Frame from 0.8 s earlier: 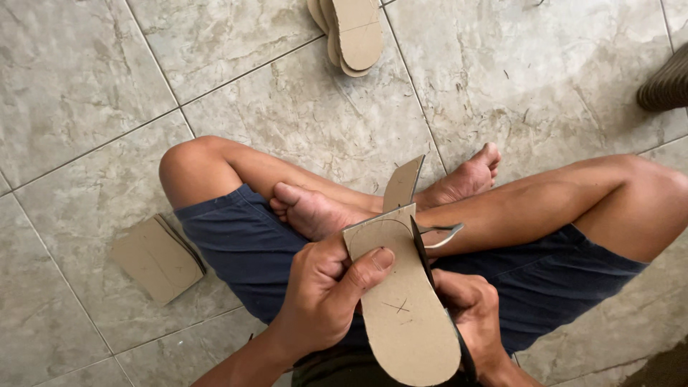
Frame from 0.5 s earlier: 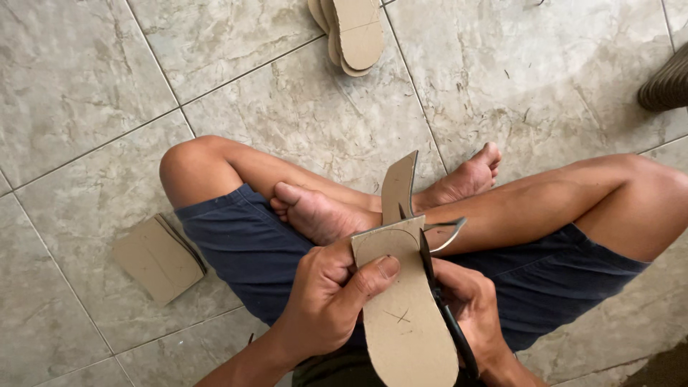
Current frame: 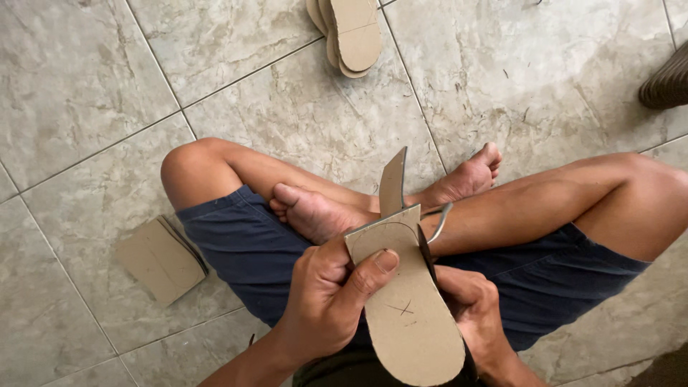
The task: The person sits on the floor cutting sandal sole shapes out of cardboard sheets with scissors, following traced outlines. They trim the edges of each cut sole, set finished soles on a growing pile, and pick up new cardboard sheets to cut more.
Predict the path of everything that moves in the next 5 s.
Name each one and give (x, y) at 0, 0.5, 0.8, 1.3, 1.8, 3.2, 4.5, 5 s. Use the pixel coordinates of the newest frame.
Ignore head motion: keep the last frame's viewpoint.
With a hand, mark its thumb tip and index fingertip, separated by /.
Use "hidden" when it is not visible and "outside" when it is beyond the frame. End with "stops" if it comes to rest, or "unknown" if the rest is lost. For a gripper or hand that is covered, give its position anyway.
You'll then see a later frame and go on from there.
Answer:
cardboard sandal sole marked X: (405, 301) (404, 310) (391, 315) (378, 318) (338, 307) (327, 257) (327, 232) (393, 254)
black scissors: (434, 277) (435, 288) (430, 288) (433, 285) (418, 277) (429, 278) (420, 287) (462, 264)
curved cardboard offcut with thin tail: (392, 185) (409, 189) (412, 197) (410, 201) (404, 198) (404, 188) (405, 195) (405, 199)
left hand: (388, 259)/(400, 249) (392, 267)/(406, 258) (389, 270)/(401, 270) (391, 276)/(406, 281) (377, 263)/(396, 270) (370, 249)/(378, 253) (360, 258)/(372, 225) (378, 240)/(379, 205)
right hand: (407, 315)/(411, 283) (417, 312)/(414, 283) (411, 309)/(415, 293) (423, 318)/(418, 292) (411, 321)/(415, 304) (425, 325)/(407, 276) (413, 339)/(421, 305) (437, 299)/(420, 276)

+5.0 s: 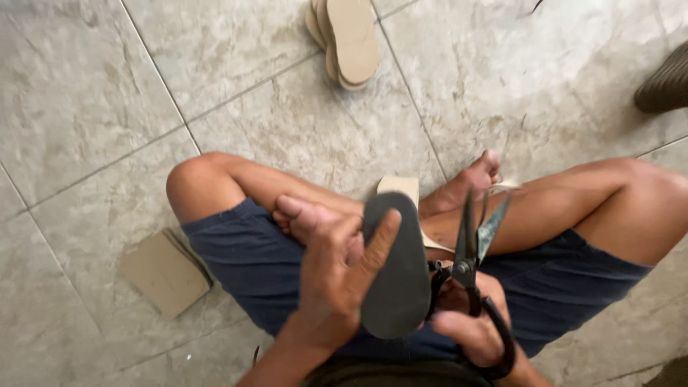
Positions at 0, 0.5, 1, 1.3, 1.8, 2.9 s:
cardboard sandal sole marked X: (394, 266) (397, 230) (340, 250) (388, 247) (363, 235) (370, 256)
black scissors: (464, 274) (453, 251) (455, 287) (471, 253) (456, 251) (463, 261)
left hand: (380, 252)/(380, 217) (389, 243)/(398, 231) (378, 277)/(386, 269) (381, 252)/(391, 224) (354, 241)/(354, 216) (349, 239)/(352, 217)
right hand: (440, 310)/(423, 286) (431, 274)/(423, 268) (473, 351)/(465, 312) (451, 292)/(440, 266) (444, 271)/(433, 276) (446, 285)/(442, 273)

